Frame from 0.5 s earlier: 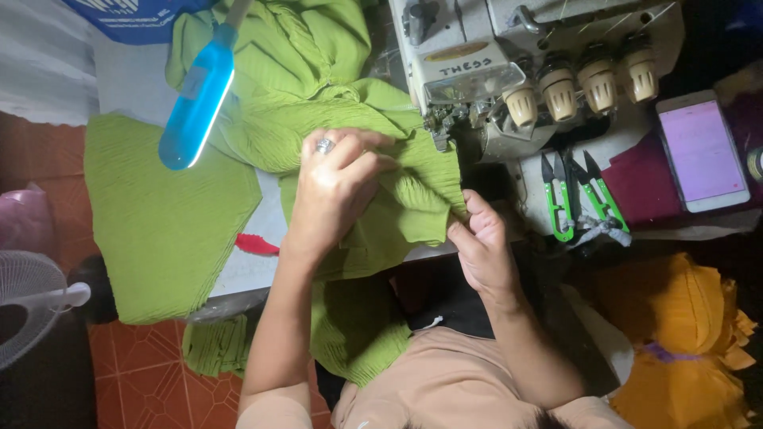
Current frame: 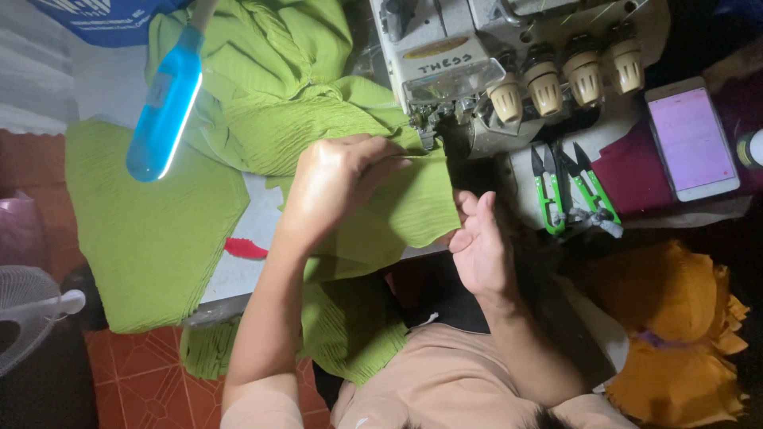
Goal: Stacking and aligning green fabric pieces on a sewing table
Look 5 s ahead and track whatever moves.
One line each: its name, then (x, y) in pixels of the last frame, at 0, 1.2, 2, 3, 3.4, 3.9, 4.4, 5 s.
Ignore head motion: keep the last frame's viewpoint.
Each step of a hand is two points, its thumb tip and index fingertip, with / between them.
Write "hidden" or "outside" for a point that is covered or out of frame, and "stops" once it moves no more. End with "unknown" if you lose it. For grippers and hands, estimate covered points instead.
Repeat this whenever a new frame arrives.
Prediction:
green ribbed fabric piece: (381, 212) (389, 210) (373, 167) (321, 92) stops
green ribbed fabric panel: (149, 226) (149, 226) (149, 226) (149, 226) (149, 226) (149, 226) (136, 221) (351, 216)
crumpled bunch of green fabric: (274, 66) (274, 66) (274, 66) (211, 65) (221, 91) stops
left hand: (401, 161)/(399, 159) (398, 143)/(393, 137) (403, 155)/(386, 130) (121, 90)/(106, 55) (200, 161)/(165, 128) (240, 280)/(224, 276) (59, 218)/(70, 209) (391, 215)/(390, 170)
right hand: (491, 196)/(436, 189) (433, 233)/(436, 205) (429, 188)/(420, 163) (440, 206)/(428, 191) (437, 218)/(424, 205) (382, 256)/(367, 246) (382, 266)/(366, 259) (448, 212)/(398, 197)

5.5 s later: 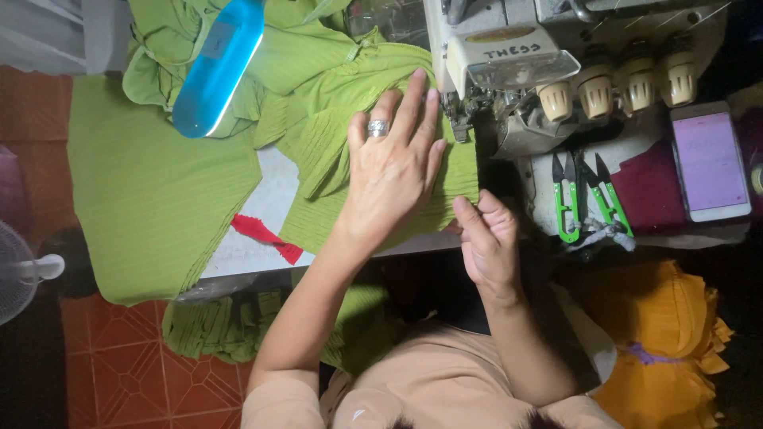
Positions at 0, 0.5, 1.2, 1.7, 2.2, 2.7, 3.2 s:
green ribbed fabric panel: (381, 179) (377, 188) (375, 191) (374, 192) (398, 127) (384, 147) (389, 149)
green ribbed fabric panel: (364, 316) (348, 310) (348, 310) (345, 315) (370, 232) (391, 191) (401, 189)
left hand: (443, 143)/(431, 90) (350, 371)/(344, 359) (334, 367)/(334, 372) (294, 326)/(300, 330) (423, 182)/(414, 176) (444, 123)/(433, 120) (452, 127)/(441, 124)
right hand: (455, 202)/(448, 184) (451, 205)/(448, 202) (451, 207)/(446, 199) (456, 205)/(449, 198) (512, 186)/(456, 188) (498, 191)/(460, 190) (459, 203)/(460, 193)

